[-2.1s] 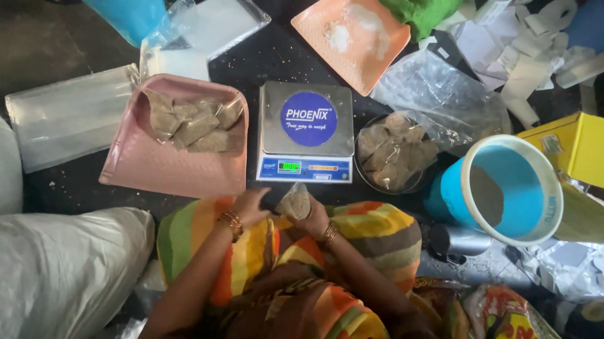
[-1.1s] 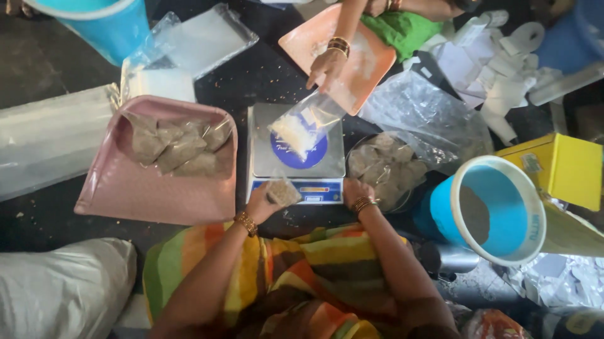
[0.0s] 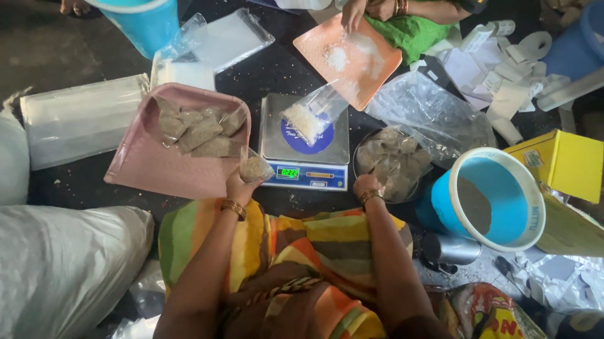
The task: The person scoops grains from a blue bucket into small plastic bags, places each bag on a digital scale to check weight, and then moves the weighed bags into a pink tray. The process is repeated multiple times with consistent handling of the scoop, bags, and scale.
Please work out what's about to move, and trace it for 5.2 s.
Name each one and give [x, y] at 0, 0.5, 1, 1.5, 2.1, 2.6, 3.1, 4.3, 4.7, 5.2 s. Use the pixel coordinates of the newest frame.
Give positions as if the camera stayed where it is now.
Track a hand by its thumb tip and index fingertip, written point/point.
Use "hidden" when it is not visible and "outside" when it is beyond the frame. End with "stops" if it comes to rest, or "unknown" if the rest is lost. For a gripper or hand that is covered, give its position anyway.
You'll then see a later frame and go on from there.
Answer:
small clear bag of brown grains: [255, 169] [256, 170] [259, 170] [263, 170] [266, 171] [268, 172] stops
left hand: [265, 177]/[255, 164] [266, 178]/[256, 163] [268, 179]/[260, 165] [271, 179]/[261, 165] [273, 181]/[262, 167] [273, 183]/[261, 166] [273, 183]/[262, 166] [274, 182]/[262, 165] [276, 183]/[265, 164] [278, 183]/[267, 165]
right hand: [356, 180]/[359, 181] [338, 182]/[339, 185] [336, 180]/[340, 182] [336, 184]/[336, 188] [335, 188]/[333, 189] [334, 188]/[334, 191] [334, 187]/[337, 190] [334, 191]/[333, 190] stops

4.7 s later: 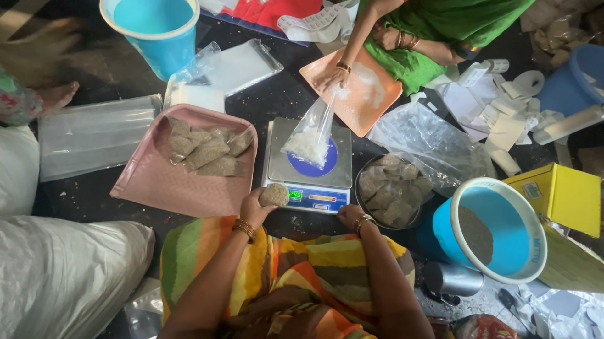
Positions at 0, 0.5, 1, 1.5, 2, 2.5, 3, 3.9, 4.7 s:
right hand: [336, 216]/[335, 215] [336, 215]/[334, 214] [336, 215]/[335, 217] [334, 219]/[331, 220] [319, 236]/[323, 235] [309, 239]/[312, 240] [307, 239]/[298, 235] [305, 238]/[305, 238] [303, 242]/[295, 239]

